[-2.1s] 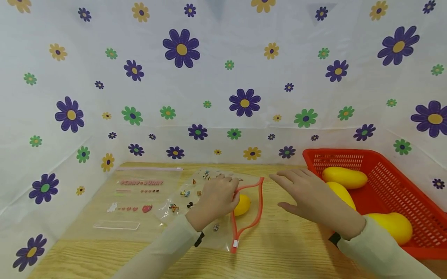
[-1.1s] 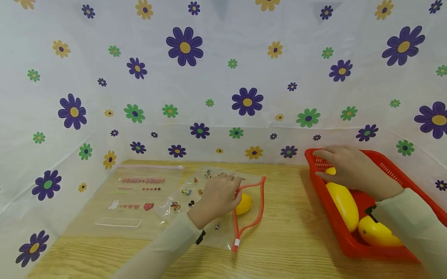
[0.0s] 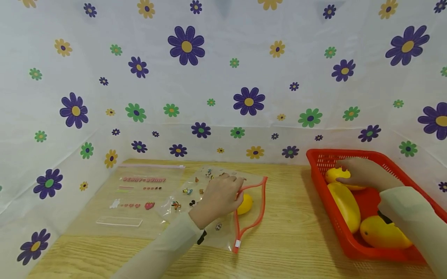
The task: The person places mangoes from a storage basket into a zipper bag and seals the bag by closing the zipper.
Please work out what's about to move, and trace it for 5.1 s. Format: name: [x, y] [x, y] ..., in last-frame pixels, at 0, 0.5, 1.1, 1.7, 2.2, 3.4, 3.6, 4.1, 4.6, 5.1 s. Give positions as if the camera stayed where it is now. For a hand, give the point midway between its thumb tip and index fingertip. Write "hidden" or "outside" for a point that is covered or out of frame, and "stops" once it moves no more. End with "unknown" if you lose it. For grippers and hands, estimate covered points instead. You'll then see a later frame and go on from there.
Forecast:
long yellow mango: [345, 206] [346, 206] [348, 208] [349, 208] [347, 207] [355, 206] [358, 208] [358, 207] [354, 201] [353, 201]
right hand: [320, 173] [318, 187] [326, 190] [332, 191] [324, 191] [334, 187] [334, 190] [340, 196] stops

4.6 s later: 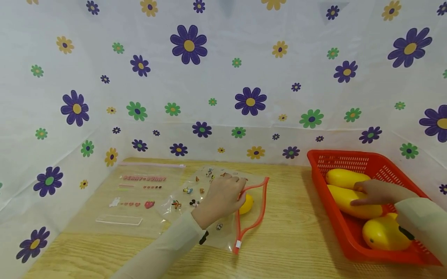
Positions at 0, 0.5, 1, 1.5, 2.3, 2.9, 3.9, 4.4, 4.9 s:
long yellow mango: [355, 202] [354, 202] [352, 200] [352, 200] [352, 199] [350, 189] [343, 174] [340, 171] [337, 167]
right hand: [337, 193] [337, 196] [335, 198] [333, 197] [333, 193] [333, 184] [327, 173] unknown

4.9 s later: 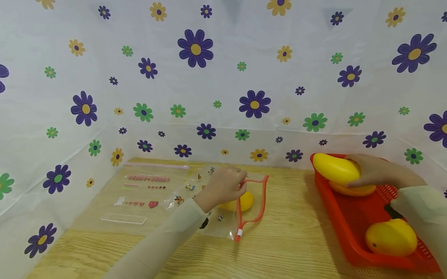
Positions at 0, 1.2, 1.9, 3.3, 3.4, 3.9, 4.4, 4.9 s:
long yellow mango: [340, 170] [310, 175] [293, 189] [273, 207] [272, 207] [268, 206] [263, 205] [257, 205]
right hand: [325, 171] [300, 175] [286, 188] [268, 205] [267, 205] [264, 206] [258, 205] [250, 203]

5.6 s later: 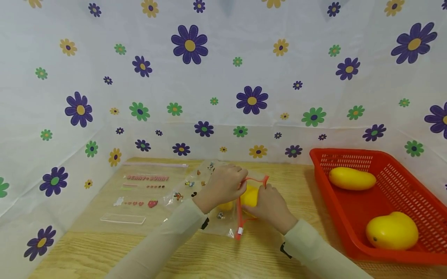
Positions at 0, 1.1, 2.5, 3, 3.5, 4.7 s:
long yellow mango: [249, 199] [239, 205] [232, 206] [230, 206] [230, 196] [235, 196]
yellow mango: [226, 202] hidden hidden hidden [211, 189] [214, 191]
left hand: [235, 179] [235, 180] [227, 185] [227, 190] [236, 200] [233, 213]
right hand: [244, 197] [236, 203] [251, 183] [250, 174] [251, 169] [260, 174]

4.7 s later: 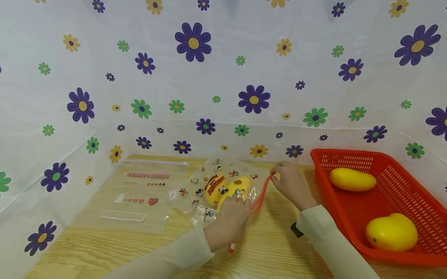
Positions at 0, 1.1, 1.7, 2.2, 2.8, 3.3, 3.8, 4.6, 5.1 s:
clear cartoon-print bag with red zipper: [220, 198] [222, 196] [222, 195] [221, 194] [222, 194] [223, 194] [226, 195] [230, 193] [232, 192]
left hand: [234, 212] [228, 200] [228, 196] [223, 197] [224, 196] [231, 211] [237, 227] [236, 218] [235, 210]
right hand: [261, 174] [247, 198] [244, 194] [245, 193] [250, 188] [255, 187] [259, 184] [265, 186] [260, 193]

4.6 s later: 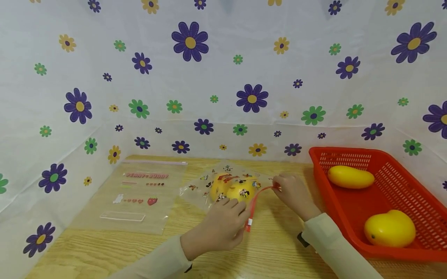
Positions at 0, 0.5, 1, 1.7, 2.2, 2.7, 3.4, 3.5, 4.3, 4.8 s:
left hand: [235, 217] [234, 208] [230, 209] [234, 207] [231, 214] [230, 215] [234, 209] [233, 209] [229, 213] [230, 211]
right hand: [264, 185] [259, 192] [245, 204] [240, 207] [235, 213] stops

